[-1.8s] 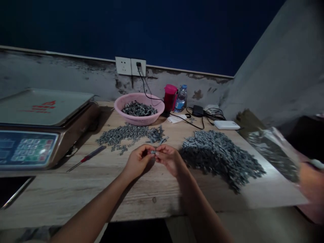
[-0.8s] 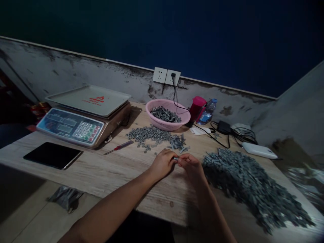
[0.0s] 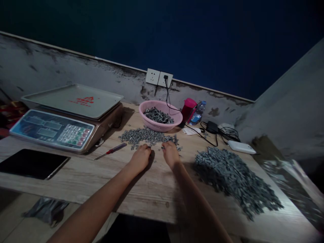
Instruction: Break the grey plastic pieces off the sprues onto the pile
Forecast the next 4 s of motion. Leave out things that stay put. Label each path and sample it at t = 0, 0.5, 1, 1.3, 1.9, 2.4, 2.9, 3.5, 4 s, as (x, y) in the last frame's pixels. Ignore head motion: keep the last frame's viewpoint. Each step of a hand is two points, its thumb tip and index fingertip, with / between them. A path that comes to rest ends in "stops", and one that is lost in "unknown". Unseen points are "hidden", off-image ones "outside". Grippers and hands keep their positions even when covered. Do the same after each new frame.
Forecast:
small grey plastic piece: hidden (171, 144) (179, 150) (178, 152) (173, 155) (174, 158) stops
left hand: (148, 154)/(151, 155) (155, 150)/(154, 149) (171, 151)/(170, 149) (170, 152)/(168, 148) (174, 156)/(172, 153) (175, 159)/(174, 156) (175, 160)/(175, 157) (174, 161)/(175, 157) (175, 162)/(174, 145)
right hand: (165, 149)/(160, 147) (173, 140)/(171, 143) (182, 147)/(183, 145) (179, 149)/(179, 146) (175, 155)/(174, 154) (176, 159)/(176, 156) (176, 160)/(176, 155) (177, 159)/(177, 154) (175, 160)/(173, 152)

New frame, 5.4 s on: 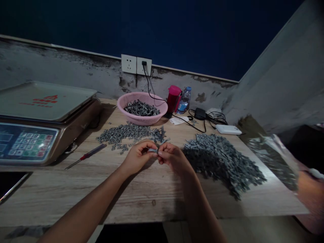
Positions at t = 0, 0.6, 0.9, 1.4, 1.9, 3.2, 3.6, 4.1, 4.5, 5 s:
left hand: (157, 153)/(157, 149) (153, 151)/(156, 150) (153, 150)/(153, 150) (154, 146)/(153, 144) (156, 149)/(155, 149) (154, 153)/(155, 147) (154, 152)/(152, 145) (152, 156)/(155, 149) (153, 154)/(154, 147) (156, 150)/(154, 148)
right hand: (158, 152)/(160, 152) (154, 153)/(158, 150) (156, 148)/(158, 149) (161, 144)/(161, 143) (161, 148)/(160, 147) (157, 153)/(155, 148) (155, 154)/(154, 148) (155, 156)/(153, 147) (154, 156)/(153, 146) (154, 153)/(157, 146)

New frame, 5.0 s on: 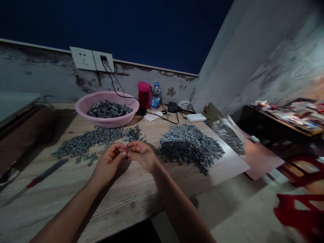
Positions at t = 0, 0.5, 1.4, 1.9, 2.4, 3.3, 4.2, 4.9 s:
left hand: (127, 151)/(126, 149) (126, 154)/(128, 152) (127, 151)/(128, 152) (124, 149)/(125, 153) (126, 150)/(129, 154) (123, 149)/(125, 152) (124, 149)/(126, 153) (125, 152)/(125, 158)
right hand: (125, 155)/(128, 146) (128, 153)/(131, 146) (127, 151)/(128, 146) (129, 149)/(130, 144) (128, 150)/(129, 147) (126, 150)/(127, 146) (127, 151)/(130, 148) (125, 154)/(130, 151)

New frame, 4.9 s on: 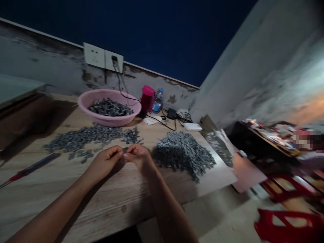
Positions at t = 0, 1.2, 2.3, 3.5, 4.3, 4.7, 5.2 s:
small grey plastic piece: hidden hidden hidden (129, 151) (134, 151) (133, 158) (137, 164)
left hand: (125, 152)/(124, 158) (115, 146)/(116, 146) (89, 149)/(93, 147) (129, 149)/(126, 146) (130, 152)/(125, 134) (131, 157)/(127, 134) (131, 162)/(131, 137)
right hand: (125, 155)/(129, 152) (148, 149)/(146, 148) (141, 138)/(139, 136) (128, 150)/(129, 148) (135, 149)/(133, 147) (132, 156)/(132, 150) (132, 164)/(133, 151)

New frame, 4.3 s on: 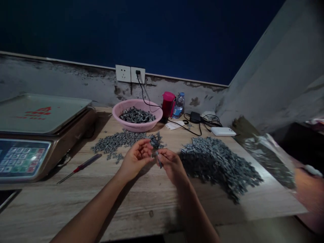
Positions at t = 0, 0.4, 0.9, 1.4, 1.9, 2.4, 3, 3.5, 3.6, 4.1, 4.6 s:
small grey plastic piece: (158, 158) (157, 164) (161, 171) (161, 173) (154, 170) (153, 158) (152, 155) (152, 159) stops
left hand: (154, 158)/(149, 140) (155, 163)/(151, 140) (156, 168)/(154, 143) (155, 171)/(154, 142) unknown
right hand: (158, 155)/(156, 153) (156, 162)/(156, 156) (156, 170)/(156, 158) (158, 174)/(156, 161) (156, 170)/(155, 159) (159, 157)/(159, 153) (158, 154)/(158, 152) (159, 159)/(159, 159) (158, 160)/(159, 161) (155, 163)/(158, 161) (155, 161)/(156, 160)

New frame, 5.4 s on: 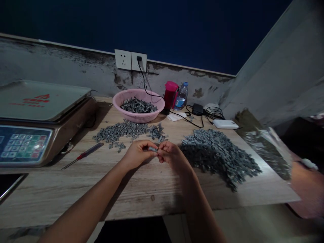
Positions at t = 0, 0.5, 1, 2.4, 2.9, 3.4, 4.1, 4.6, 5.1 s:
left hand: (156, 152)/(157, 149) (154, 153)/(156, 150) (158, 154)/(158, 150) (154, 142)/(153, 143) (156, 148)/(152, 144) (151, 150)/(151, 140) (152, 147)/(156, 143) (152, 148)/(155, 147) (151, 147)/(152, 143)
right hand: (158, 150)/(159, 150) (158, 151)/(160, 150) (159, 151)/(161, 150) (159, 145)/(157, 144) (158, 146)/(156, 143) (157, 148)/(154, 145) (157, 150)/(156, 144) (156, 150)/(156, 142) (154, 149)/(156, 141)

